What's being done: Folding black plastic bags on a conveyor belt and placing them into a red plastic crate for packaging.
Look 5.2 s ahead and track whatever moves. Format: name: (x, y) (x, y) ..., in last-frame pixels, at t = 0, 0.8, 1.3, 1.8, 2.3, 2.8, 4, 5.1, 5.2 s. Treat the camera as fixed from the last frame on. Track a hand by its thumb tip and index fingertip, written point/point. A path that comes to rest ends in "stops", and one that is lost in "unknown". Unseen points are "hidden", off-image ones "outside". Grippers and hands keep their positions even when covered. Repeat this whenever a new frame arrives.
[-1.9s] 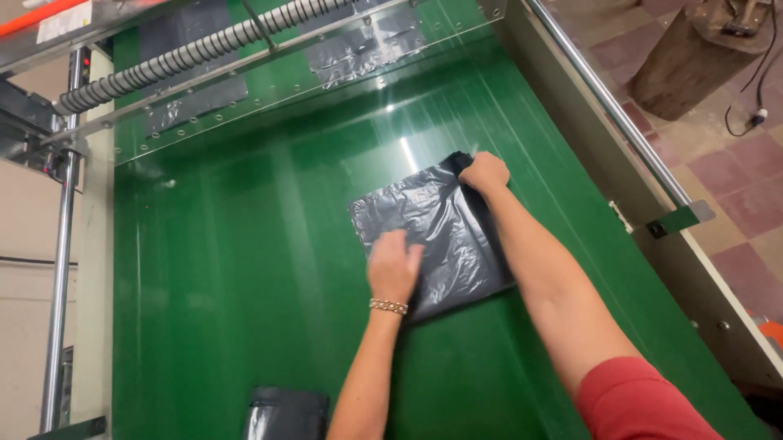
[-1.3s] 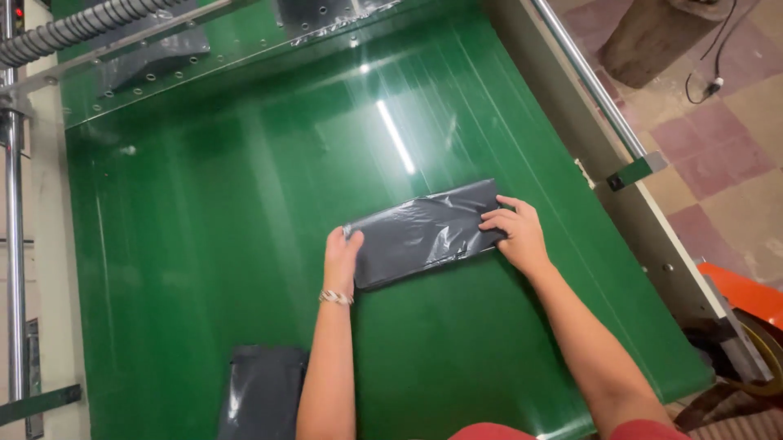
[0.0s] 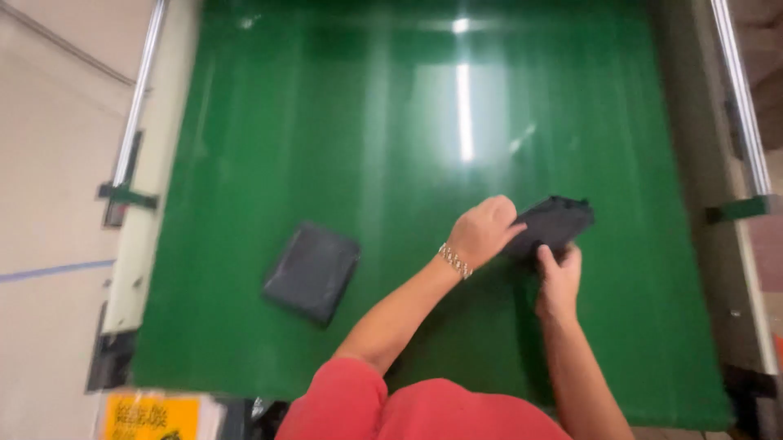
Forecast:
black plastic bag: (548, 229) (391, 252) (422, 301) outside outside outside hidden hidden hidden
black plastic bag: (311, 273) (391, 258) (424, 292) outside outside outside hidden hidden hidden
black plastic bag: hidden hidden hidden hidden hidden hidden (378, 60) (330, 231) (336, 229)
left hand: (518, 226)/(508, 211) (381, 238)/(353, 230) (417, 284)/(402, 276) outside outside outside outside/(444, 429) (398, 388)/(389, 345) (401, 375)/(390, 333)
right hand: (536, 243)/(553, 234) (405, 267)/(424, 254) (440, 306)/(437, 272) outside outside outside outside/(486, 437) (446, 349)/(436, 328) (441, 336)/(431, 313)

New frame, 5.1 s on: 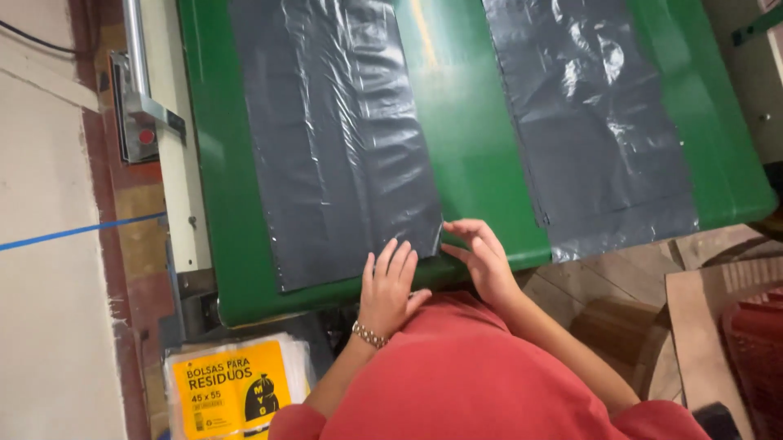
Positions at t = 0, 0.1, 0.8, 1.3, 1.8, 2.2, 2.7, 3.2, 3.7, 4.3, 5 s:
black plastic bag: (340, 128) (341, 132) (345, 143) (373, 138) (369, 123) (368, 120) (365, 148) (360, 158) (357, 163) (383, 169) (378, 185)
black plastic bag: (593, 122) (593, 122) (593, 122) (593, 122) (593, 122) (593, 122) (593, 122) (593, 122) (593, 122) (593, 122) (561, 110)
left hand: (433, 290)/(414, 252) (433, 277)/(411, 242) (321, 276)/(326, 263) (300, 138)/(295, 128) (280, 69)/(271, 64) (318, 79)/(331, 91) (247, 105)/(298, 115) (293, 154)/(270, 133) (335, 206)/(320, 161) (338, 149)/(354, 171) (585, 143)/(584, 106)
right hand: (476, 236)/(458, 223) (468, 226)/(449, 211) (428, 238)/(430, 236) (449, 136)/(451, 134) (404, 58)/(412, 30) (396, 64)/(400, 44) (432, 145)/(430, 134) (422, 192)/(427, 181) (382, 169)/(399, 122) (400, 208)/(392, 205) (641, 176)/(688, 171)

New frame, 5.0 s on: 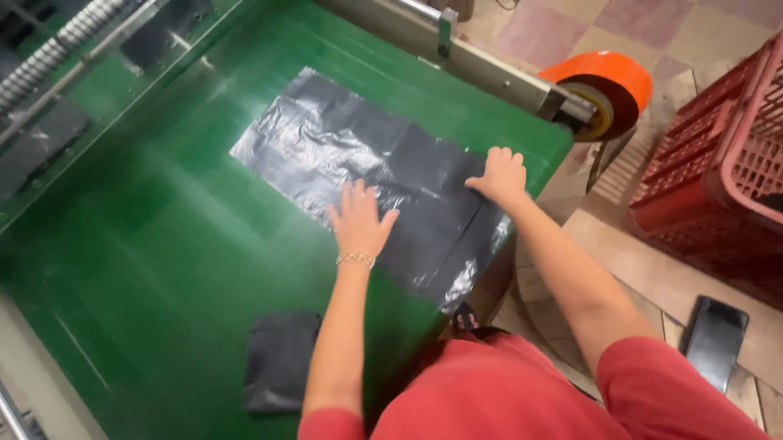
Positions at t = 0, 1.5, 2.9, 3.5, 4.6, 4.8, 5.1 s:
black plastic bag: (379, 183) (314, 151) (333, 187) (370, 214) (362, 198) (379, 203) (396, 197)
left hand: (392, 214)/(368, 192) (269, 173)/(270, 183) (358, 173)/(346, 162) (302, 237)/(287, 230) (347, 244)/(348, 248) (399, 245)/(393, 248) (349, 189)/(368, 203)
right hand: (466, 186)/(491, 158) (344, 111)/(362, 81) (332, 127)/(334, 116) (406, 154)/(390, 149) (397, 188)/(375, 182) (399, 239)/(376, 229) (407, 192)/(410, 206)

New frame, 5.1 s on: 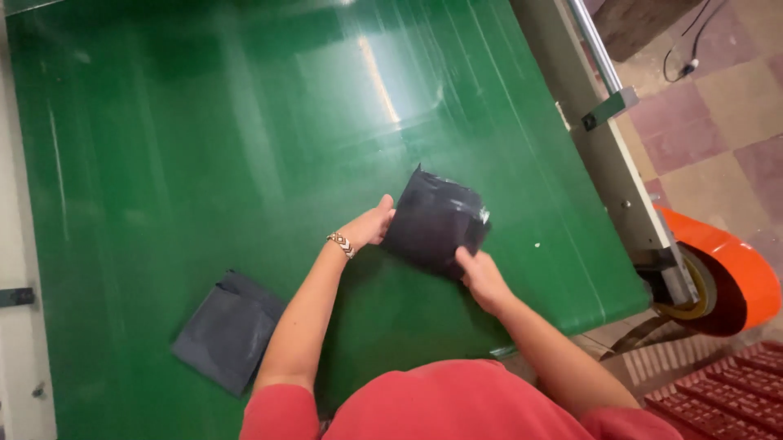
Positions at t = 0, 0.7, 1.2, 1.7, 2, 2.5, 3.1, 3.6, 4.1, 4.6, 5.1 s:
black plastic bag: (228, 332) (228, 332) (237, 340) (256, 302) (250, 311) (254, 311) (300, 426) outside outside outside outside
black plastic bag: (436, 224) (450, 229) (249, 317) (243, 302) (236, 316) (242, 316) outside outside outside outside outside
left hand: (397, 203)/(407, 225) (412, 237)/(403, 237) (190, 316)/(180, 308) (210, 301)/(207, 278) (184, 298)/(198, 300) (232, 301)/(207, 300) (278, 426)/(277, 414) outside outside outside outside
right hand: (450, 245)/(444, 258) (459, 234)/(471, 222) (283, 320)/(292, 298) (264, 306)/(269, 290) (264, 316)/(270, 302) (221, 375)/(228, 333) outside/(320, 398) outside outside outside outside

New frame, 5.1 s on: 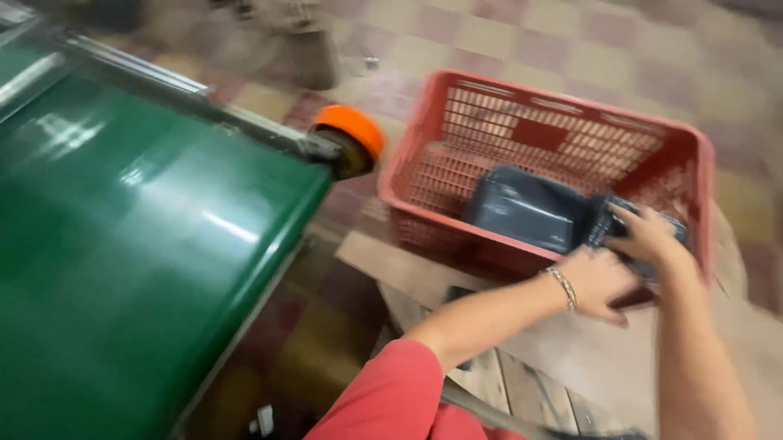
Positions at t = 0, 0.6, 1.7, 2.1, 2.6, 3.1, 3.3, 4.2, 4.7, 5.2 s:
left hand: (625, 331)/(639, 290) (259, 422)/(245, 401) outside outside outside outside outside outside outside outside
right hand: (606, 243)/(608, 202) (280, 349)/(273, 335) (80, 387)/(82, 382) (54, 415)/(46, 408) (44, 439)/(45, 439) (87, 392)/(72, 387) (36, 338)/(16, 335) (15, 337)/(33, 314) (49, 362)/(37, 364) (38, 388)/(26, 379)

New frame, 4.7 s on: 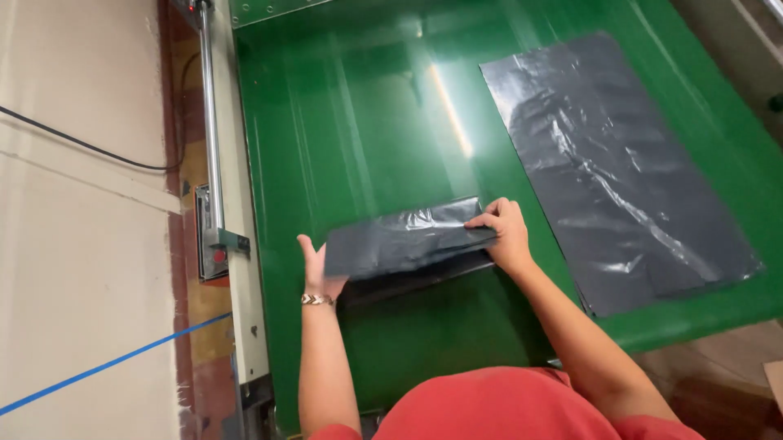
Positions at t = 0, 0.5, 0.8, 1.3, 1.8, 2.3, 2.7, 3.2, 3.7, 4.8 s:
black plastic bag: (410, 248) (409, 251) (407, 247) (416, 250) (410, 255) (419, 279) (424, 268) (418, 290) stops
black plastic bag: (615, 174) (615, 174) (615, 174) (615, 174) (615, 174) (615, 174) (615, 174) (615, 174) (619, 170) (595, 209)
left hand: (306, 233)/(343, 225) (348, 298)/(346, 273) (342, 290)/(343, 281) (382, 268)/(376, 253) (394, 282)/(366, 248) (414, 329)/(400, 328) (401, 275)/(391, 275) (550, 250)/(538, 224) (669, 313)/(662, 258) (533, 159)/(521, 153)
right hand: (472, 230)/(468, 226) (476, 258)/(462, 236) (480, 251)/(467, 236) (455, 267)/(458, 250) (439, 250)/(453, 208) (417, 336)/(403, 319) (444, 282)/(440, 278) (703, 256)/(722, 250) (696, 245)/(713, 248) (656, 157)/(669, 160)

